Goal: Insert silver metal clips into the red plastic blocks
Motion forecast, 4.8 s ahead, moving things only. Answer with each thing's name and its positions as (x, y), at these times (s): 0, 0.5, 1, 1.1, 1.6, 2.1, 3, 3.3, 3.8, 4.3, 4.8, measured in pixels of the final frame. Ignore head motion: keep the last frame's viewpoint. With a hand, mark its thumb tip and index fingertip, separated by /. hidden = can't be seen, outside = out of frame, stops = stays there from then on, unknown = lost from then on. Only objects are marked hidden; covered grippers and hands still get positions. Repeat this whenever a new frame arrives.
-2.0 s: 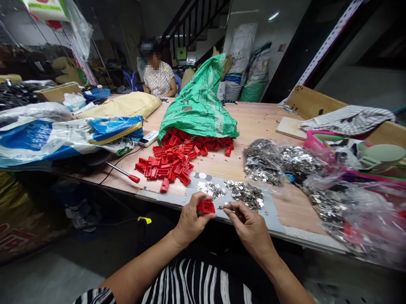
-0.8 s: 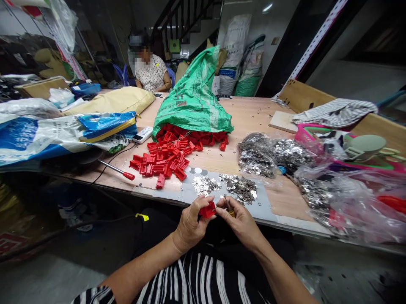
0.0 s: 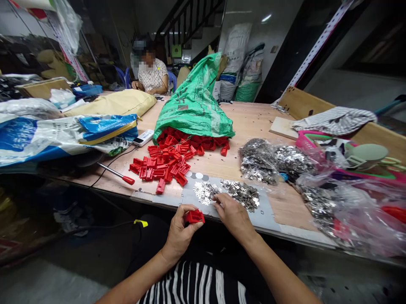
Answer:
red plastic block: (195, 217) (194, 216) (195, 213) (196, 210) (205, 210) (209, 222) (201, 208) stops
small yellow-handled screwdriver: hidden hidden hidden (225, 200) (223, 215) (223, 215) (223, 215) (219, 214) (218, 215) (210, 215) (212, 216)
left hand: (201, 221)/(196, 211) (200, 220)/(195, 210) (200, 216)/(195, 206) (200, 214)/(195, 200) (205, 212)/(203, 195) (209, 224)/(207, 206) (207, 215)/(205, 202) (206, 213)/(210, 200) (207, 213)/(210, 199) (206, 214)/(209, 202) (206, 216)/(208, 205)
right hand: (217, 203)/(212, 201) (214, 199)/(212, 199) (218, 197)/(216, 198) (218, 199)/(218, 199) (215, 214)/(211, 215) (215, 237)/(215, 236) (222, 216)/(214, 208) (218, 215)/(212, 213) (217, 216)/(211, 215) stops

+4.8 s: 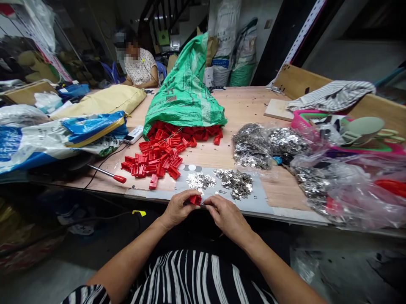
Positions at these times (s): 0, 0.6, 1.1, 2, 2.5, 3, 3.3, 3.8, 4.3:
red plastic block: (195, 199) (198, 200) (200, 205) (205, 221) (204, 222) (200, 215) hidden hidden hidden
red plastic block: (154, 182) (154, 182) (154, 182) (154, 182) (154, 182) (154, 182) (154, 182) (165, 186) (181, 191)
small yellow-handled screwdriver: (206, 205) (209, 206) (213, 207) hidden hidden hidden hidden hidden (224, 199)
left hand: (200, 206)/(202, 194) (201, 206)/(205, 194) (196, 199)/(193, 205) (202, 214)/(200, 221) (204, 216)/(207, 219) (201, 216)/(200, 209) (197, 213)/(197, 211) (157, 181)/(156, 179) (182, 199)/(184, 195)
right hand: (208, 206)/(204, 206) (207, 206)/(202, 205) (211, 211)/(203, 195) (210, 221)/(206, 216) (211, 216)/(205, 217) (218, 206)/(217, 202) (219, 197)/(220, 193) (220, 195)/(220, 196) (212, 195)/(212, 196)

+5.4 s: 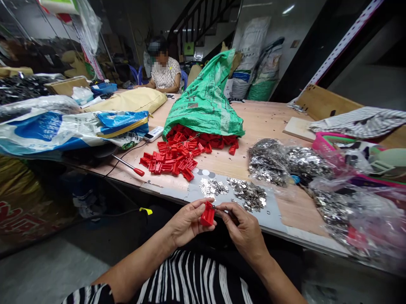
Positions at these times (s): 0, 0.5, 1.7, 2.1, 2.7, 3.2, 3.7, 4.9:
red plastic block: (208, 215) (207, 220) (210, 229) (212, 227) (214, 221) (213, 227) (204, 211) (209, 215)
small yellow-handled screwdriver: (228, 214) (223, 218) (229, 222) (232, 225) (232, 224) (231, 225) (228, 202) (229, 218)
left hand: (207, 206)/(213, 201) (208, 207)/(211, 209) (216, 216)/(215, 220) (216, 215)/(219, 218) (218, 227)/(222, 217) (216, 234)/(217, 222) (205, 213)/(201, 201) (213, 223)/(217, 206)
right hand: (221, 210)/(217, 209) (222, 217)/(216, 217) (216, 220)/(222, 223) (219, 221)/(226, 225) (219, 221)/(217, 215) (220, 227)/(218, 220) (220, 199)/(219, 197) (214, 215)/(219, 216)

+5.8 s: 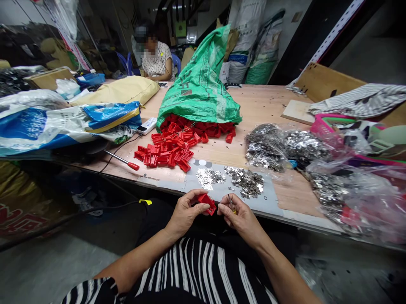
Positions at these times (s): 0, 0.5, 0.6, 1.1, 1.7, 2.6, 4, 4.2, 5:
red plastic block: (207, 204) (202, 192) (202, 192) (203, 192) (202, 192) (207, 201) hidden hidden hidden
red plastic block: (184, 165) (184, 165) (184, 165) (184, 165) (184, 165) (184, 165) (187, 168) (191, 174) (209, 209)
small yellow-handled screwdriver: (233, 208) (220, 200) (220, 200) (214, 200) (215, 196) (220, 204) (238, 191) (240, 197) (234, 205)
left hand: (210, 205)/(208, 193) (207, 197)/(207, 185) (207, 198)/(209, 185) (208, 199)/(209, 186) (208, 199)/(207, 188) (203, 191)/(207, 195) (192, 174)/(190, 163) (187, 172)/(184, 170) (207, 198)/(216, 202)
right hand: (219, 203)/(224, 205) (218, 201)/(213, 196) (217, 200)/(211, 198) (215, 200)/(210, 199) (216, 199)/(210, 195) (216, 206)/(209, 193) (233, 189)/(233, 189) (233, 192)/(233, 192) (221, 203)/(221, 205)

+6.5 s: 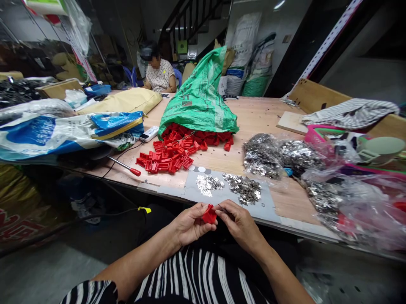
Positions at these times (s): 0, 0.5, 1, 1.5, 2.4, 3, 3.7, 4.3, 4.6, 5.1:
red plastic block: (209, 215) (210, 218) (212, 209) (213, 203) (215, 217) (215, 216) (210, 210) stops
small yellow-handled screwdriver: (226, 213) (228, 210) (229, 205) (231, 205) (230, 219) (241, 220) hidden hidden hidden hidden
left hand: (208, 205)/(209, 209) (209, 205)/(210, 207) (211, 194)/(216, 200) (218, 209)/(220, 199) (216, 223)/(218, 214) (214, 222)/(213, 212) (211, 216)/(208, 202) (208, 217)/(205, 203) (208, 217)/(206, 203) (207, 215)/(200, 198)
right hand: (218, 211)/(214, 214) (216, 209)/(219, 213) (219, 203)/(223, 206) (219, 203)/(219, 195) (218, 219)/(218, 212) (226, 218)/(227, 209) (243, 205)/(243, 207) (251, 211)/(250, 212) stops

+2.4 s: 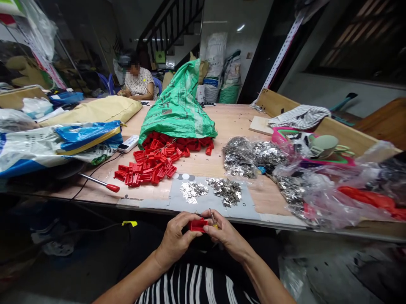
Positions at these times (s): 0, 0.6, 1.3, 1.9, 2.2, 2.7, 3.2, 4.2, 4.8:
red plastic block: (199, 225) (198, 224) (193, 218) (192, 219) (192, 220) (191, 218) (195, 214) (191, 215) (184, 215)
small yellow-handled screwdriver: (214, 223) (225, 222) hidden hidden hidden hidden (233, 218) (228, 208) hidden
left hand: (202, 230)/(203, 221) (199, 230)/(198, 219) (196, 224)/(193, 209) (194, 225)/(190, 211) (194, 225)/(191, 210) (193, 223)/(185, 205) (198, 218)/(194, 209) (194, 218)/(190, 212) (187, 218)/(183, 212)
right hand: (203, 226)/(203, 217) (211, 223)/(211, 213) (226, 207)/(226, 209) (233, 211)/(232, 213) (233, 211)/(233, 213) (233, 211)/(233, 215) (222, 213)/(222, 216) (219, 206)/(218, 208) (203, 198)/(201, 198)

